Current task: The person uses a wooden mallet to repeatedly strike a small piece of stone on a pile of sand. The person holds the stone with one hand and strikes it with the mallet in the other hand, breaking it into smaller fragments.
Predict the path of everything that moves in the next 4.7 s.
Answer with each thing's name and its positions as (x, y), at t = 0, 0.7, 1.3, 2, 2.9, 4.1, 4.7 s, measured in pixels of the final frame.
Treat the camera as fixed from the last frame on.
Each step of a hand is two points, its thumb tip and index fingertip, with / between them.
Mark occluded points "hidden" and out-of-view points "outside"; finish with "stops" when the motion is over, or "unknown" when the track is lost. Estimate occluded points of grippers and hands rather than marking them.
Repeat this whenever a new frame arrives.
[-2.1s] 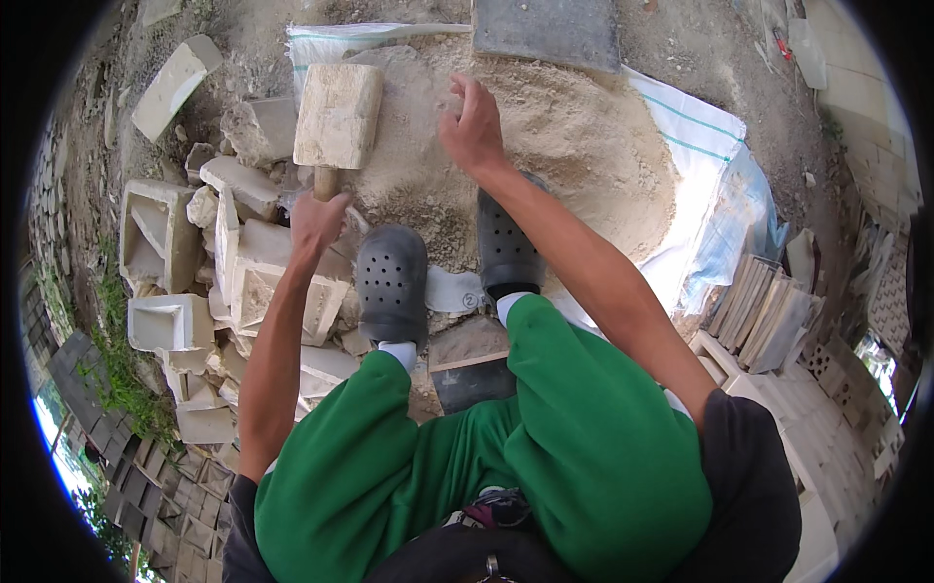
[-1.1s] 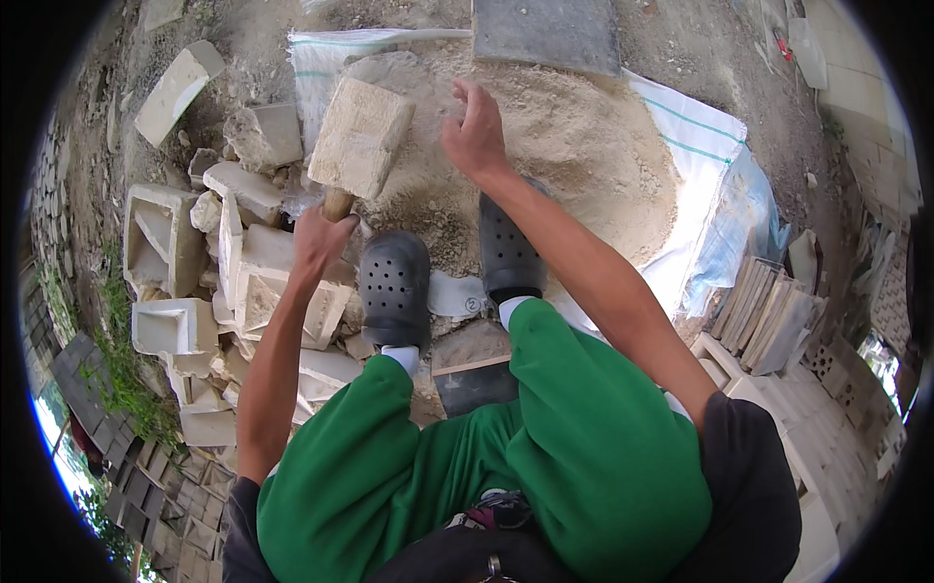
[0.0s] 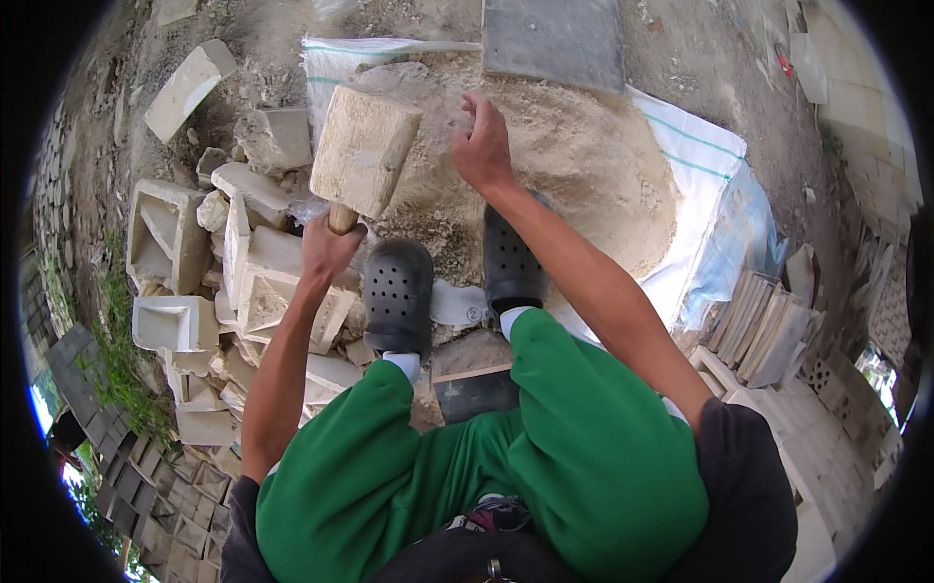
wooden mallet: (363, 159) (363, 166) (352, 158) (364, 165) (378, 156) (524, 78) (624, 104)
left hand: (362, 227)/(351, 224) (357, 233)/(346, 236) (364, 221)/(357, 227) (366, 226)/(353, 232) (373, 227)/(358, 232) (386, 154)/(346, 113) (471, 149)/(434, 120)
right hand: (462, 129)/(469, 93) (462, 136)/(468, 101) (464, 129)/(469, 95) (460, 130)/(466, 95) (463, 127)/(469, 95) (505, 142)/(510, 140) (589, 156)/(591, 159)

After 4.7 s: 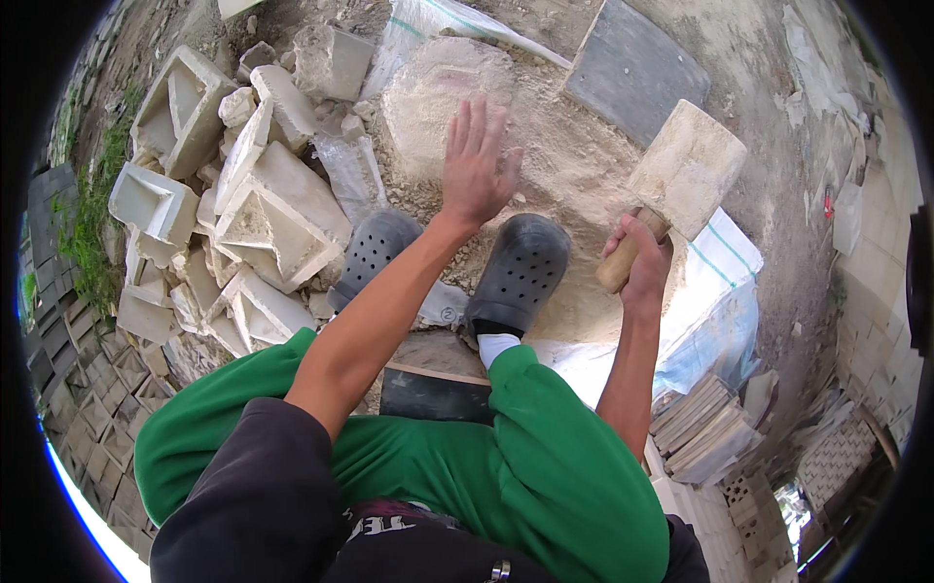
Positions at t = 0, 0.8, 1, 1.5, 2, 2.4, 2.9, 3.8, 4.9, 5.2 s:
wooden mallet: (680, 181) (652, 183) (636, 172) (610, 180) (610, 179) (592, 148) (557, 128) (477, 111) (516, 101) (491, 109)
left hand: (516, 155)/(494, 111) (409, 165)/(407, 148) (369, 169)/(372, 154) (383, 176)/(377, 164) (401, 182)/(385, 155) (393, 180)/(391, 167) (407, 152)/(401, 139) (423, 129)/(424, 98) (437, 121)/(437, 116) (430, 122)/(432, 117)
right hand: (627, 213)/(626, 216) (605, 227)/(607, 227) (595, 221)/(598, 221) (579, 231)/(586, 231) (577, 230)/(585, 231) (568, 213)/(573, 213) (544, 199)/(554, 200) (452, 177)/(480, 161) (468, 192)/(480, 186) (466, 192)/(479, 189)

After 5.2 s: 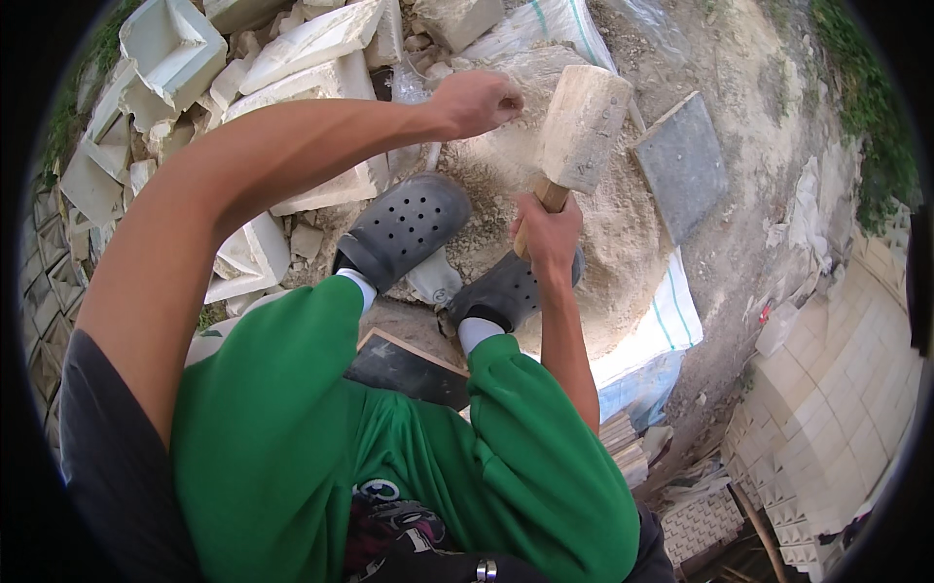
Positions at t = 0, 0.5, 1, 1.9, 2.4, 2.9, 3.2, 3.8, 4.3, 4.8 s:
wooden mallet: (579, 137) (592, 143) (591, 145) (563, 140) (549, 129) (542, 142) (516, 138) (577, 148) (559, 149) (576, 151)
left hand: (514, 115)/(515, 109) (516, 115)/(516, 110) (528, 117)/(526, 111) (497, 129)/(496, 122) (496, 123)/(495, 118) (471, 123)/(472, 114) (465, 121)/(468, 113) (473, 104)/(471, 96) (502, 84)/(500, 76) (516, 91)/(516, 83)
right hand: (522, 195)/(529, 196) (521, 194)/(521, 200) (532, 197)/(539, 200) (516, 196)/(523, 199) (509, 196)/(513, 209) (501, 208)/(508, 210) (492, 207)/(500, 207) (515, 207)/(520, 213) (507, 203)/(510, 206) (508, 208)/(510, 211)

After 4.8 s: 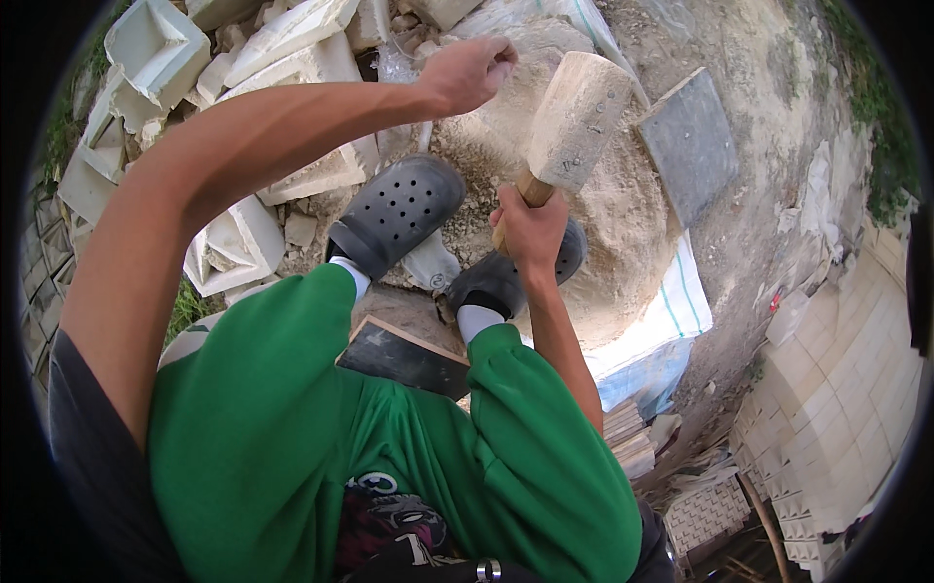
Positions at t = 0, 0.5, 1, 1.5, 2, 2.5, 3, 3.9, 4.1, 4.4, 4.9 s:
wooden mallet: (575, 128) (607, 132) (558, 125) (549, 122) (610, 141) (600, 139) (596, 133) (594, 134) (590, 131) (612, 122) (621, 124)
left hand: (509, 67)/(510, 59) (523, 76)/(527, 64) (430, 34)/(436, 23) (457, 54)/(448, 40) (492, 56)/(510, 46) (520, 79)/(519, 65) (532, 81)/(531, 66) (509, 95)/(528, 81) (521, 89)/(531, 73) (522, 86)/(524, 67) (519, 84)/(521, 68)
right hand: (505, 188)/(507, 192) (532, 194)/(539, 194) (499, 187)/(509, 188) (501, 183)/(509, 183) (546, 189)/(552, 191) (542, 192)/(547, 196) (538, 189)/(544, 193) (537, 191)/(543, 192) (535, 190)/(545, 192) (533, 180)/(544, 178) (532, 177)/(538, 177)

